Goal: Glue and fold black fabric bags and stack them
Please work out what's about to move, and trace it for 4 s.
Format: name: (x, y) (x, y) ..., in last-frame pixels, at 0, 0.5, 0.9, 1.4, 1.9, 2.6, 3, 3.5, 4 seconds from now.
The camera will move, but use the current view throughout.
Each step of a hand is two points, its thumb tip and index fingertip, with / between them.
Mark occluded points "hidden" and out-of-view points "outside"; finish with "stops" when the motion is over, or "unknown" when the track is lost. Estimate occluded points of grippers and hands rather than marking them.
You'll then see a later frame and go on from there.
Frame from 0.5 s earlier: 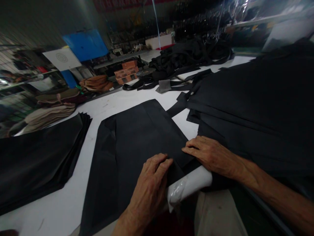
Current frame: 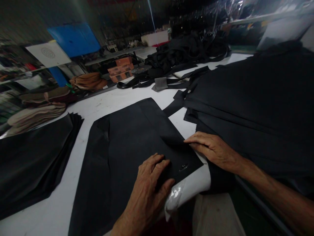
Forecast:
left hand: (167, 179)/(169, 163) (163, 174)/(168, 162) (154, 170)/(165, 163) (171, 171)/(176, 160) (162, 162)/(166, 159) (162, 164)/(168, 161) (168, 172)/(175, 165) (174, 176)/(181, 168) (177, 177)/(182, 170)
right hand: (192, 145)/(183, 144) (194, 139)/(191, 142) (196, 148)/(183, 147) (192, 153)/(178, 155) (220, 173)/(207, 167) (212, 166)/(204, 157) (215, 168)/(207, 159) (219, 169)/(210, 161) (208, 158)/(204, 155)

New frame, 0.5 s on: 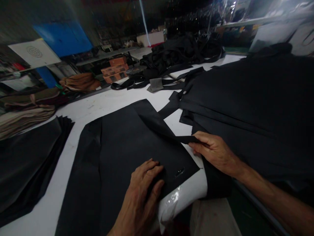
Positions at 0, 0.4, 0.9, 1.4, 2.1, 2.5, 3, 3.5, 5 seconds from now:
black fabric bag: (129, 154) (124, 158) (121, 160) (123, 160) (121, 161) (120, 161) (122, 160) stops
left hand: (158, 182)/(163, 169) (148, 178)/(160, 169) (166, 179)/(171, 167) (156, 170)/(161, 166) (157, 171)/(163, 167) (163, 180)/(171, 171) (169, 184)/(176, 174) (173, 185)/(178, 176) (155, 194)/(172, 185)
right hand: (190, 143)/(186, 146) (192, 152)/(179, 152) (188, 159)/(173, 161) (217, 180)/(204, 173) (208, 174)/(200, 162) (211, 175)/(204, 163) (215, 176)/(206, 165) (204, 164)/(200, 160) (192, 180)/(183, 187)

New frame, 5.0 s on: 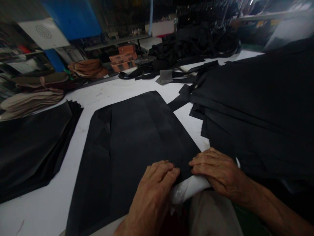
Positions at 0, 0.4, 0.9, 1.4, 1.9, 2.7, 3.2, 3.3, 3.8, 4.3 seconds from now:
black fabric bag: (135, 144) (135, 145) (141, 143) (126, 150) (126, 152) (112, 162) (114, 159) (114, 159) (114, 159) (111, 161)
left hand: (165, 179)/(182, 172) (173, 186)/(182, 173) (174, 192)/(181, 179) (121, 233)/(135, 211) outside outside/(83, 223) outside/(86, 219) outside/(87, 221) outside/(87, 223) outside
right hand: (202, 170)/(192, 175) (201, 176)/(185, 172) (210, 180)/(193, 176) unknown

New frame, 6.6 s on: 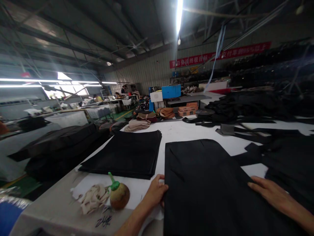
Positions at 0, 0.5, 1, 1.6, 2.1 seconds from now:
black fabric bag: (204, 184) (198, 154) (135, 131) (129, 146) (133, 150)
left hand: (170, 185)/(168, 180) (168, 168)/(168, 161) (102, 139)/(101, 137) (124, 158)/(123, 158) (101, 157)/(104, 158)

